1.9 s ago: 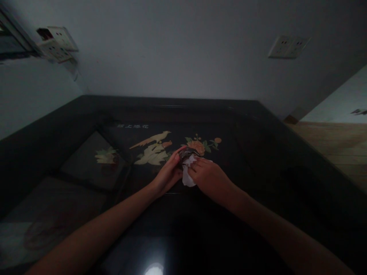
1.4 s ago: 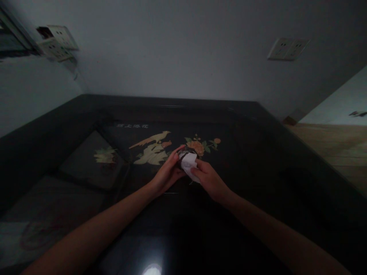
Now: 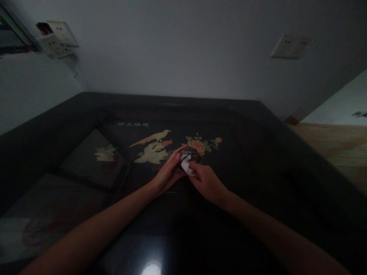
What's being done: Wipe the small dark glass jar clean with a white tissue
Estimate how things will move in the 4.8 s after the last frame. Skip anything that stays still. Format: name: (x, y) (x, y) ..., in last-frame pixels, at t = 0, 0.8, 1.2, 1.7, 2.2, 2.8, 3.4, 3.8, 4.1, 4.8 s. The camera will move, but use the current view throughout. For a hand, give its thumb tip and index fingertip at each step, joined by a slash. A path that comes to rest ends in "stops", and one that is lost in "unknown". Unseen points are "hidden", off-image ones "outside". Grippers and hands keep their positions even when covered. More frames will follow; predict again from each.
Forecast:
right hand: (189, 174)/(181, 172) (189, 171)/(180, 169) (187, 175)/(181, 172) (189, 175)/(186, 166) (187, 167)/(180, 167) (190, 173)/(185, 168) (189, 167)/(180, 166) (188, 174)/(184, 170) stops

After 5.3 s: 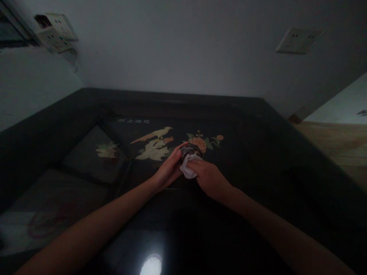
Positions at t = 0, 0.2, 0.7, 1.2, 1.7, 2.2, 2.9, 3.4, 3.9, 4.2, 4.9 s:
white tissue: (189, 167) (192, 163) (189, 166) (190, 164) (189, 167) (189, 165) (190, 162) (188, 156) stops
right hand: (193, 170)/(182, 169) (191, 166)/(181, 165) (192, 170)/(185, 167) (191, 170)/(182, 168) (192, 171)/(184, 169) (193, 170)/(183, 168) (192, 166)/(185, 162) (185, 171)/(181, 165) (191, 166)/(186, 158) (189, 168)/(181, 166) (188, 166)/(182, 163)

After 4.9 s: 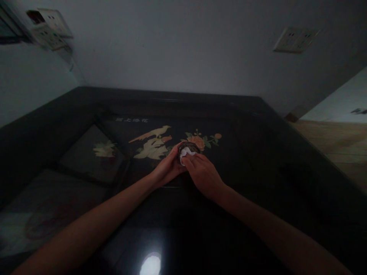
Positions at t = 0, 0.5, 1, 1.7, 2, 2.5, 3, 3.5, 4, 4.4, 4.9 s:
right hand: (186, 164)/(181, 161) (189, 165)/(183, 160) (189, 164)/(184, 156) (190, 164)/(184, 156) (187, 167)/(181, 159) (189, 170)/(182, 160) (190, 167)/(184, 157) (187, 168)/(181, 159) (186, 167)/(182, 155) (181, 176)/(181, 157) (184, 170)/(183, 156)

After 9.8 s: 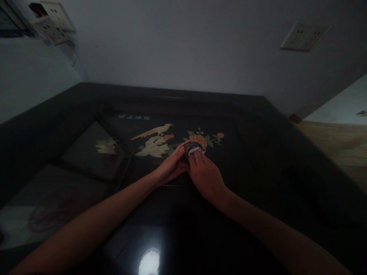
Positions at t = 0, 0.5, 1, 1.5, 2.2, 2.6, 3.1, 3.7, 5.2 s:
small dark glass jar: (193, 152) (193, 152) (193, 151) (193, 151) (192, 151) (193, 153) (189, 154) (180, 174) (178, 170)
white tissue: (196, 150) (195, 149) (191, 154) (195, 153) (194, 151) (196, 157) (218, 171) (208, 177) (206, 168)
left hand: (186, 148)/(192, 142) (185, 148)/(191, 141) (185, 148)/(192, 141) (186, 147)/(191, 140) (187, 148)/(192, 141) (185, 148)/(191, 141) (186, 150)/(191, 144) (165, 159)/(190, 168) (163, 158)/(185, 163)
right hand: (191, 164)/(188, 153) (191, 163)/(187, 153) (186, 165)/(184, 154) (183, 168)/(183, 157) (184, 167)/(184, 158) (194, 160)/(193, 152) (225, 166)/(223, 157) (221, 167)/(218, 165) (222, 166)/(224, 156)

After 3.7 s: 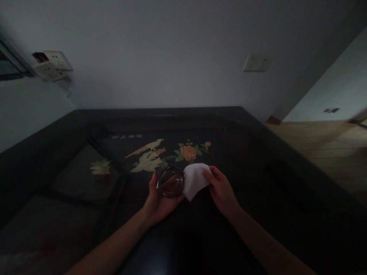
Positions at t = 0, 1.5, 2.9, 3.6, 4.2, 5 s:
small dark glass jar: (171, 182) (169, 178) (183, 200) (191, 178) (189, 183) (187, 189)
white tissue: (195, 180) (193, 173) (182, 170) (168, 175) (181, 191) (175, 186)
left hand: (156, 170)/(180, 175) (154, 169)/(174, 172) (174, 216)/(185, 179) (172, 176)/(169, 171) (174, 195)/(186, 185) (171, 181)/(178, 171)
right hand: (204, 170)/(202, 170) (206, 169)/(207, 161) (193, 189)/(186, 182) (203, 173)/(192, 172) (188, 193)/(184, 182) (190, 191)/(184, 179)

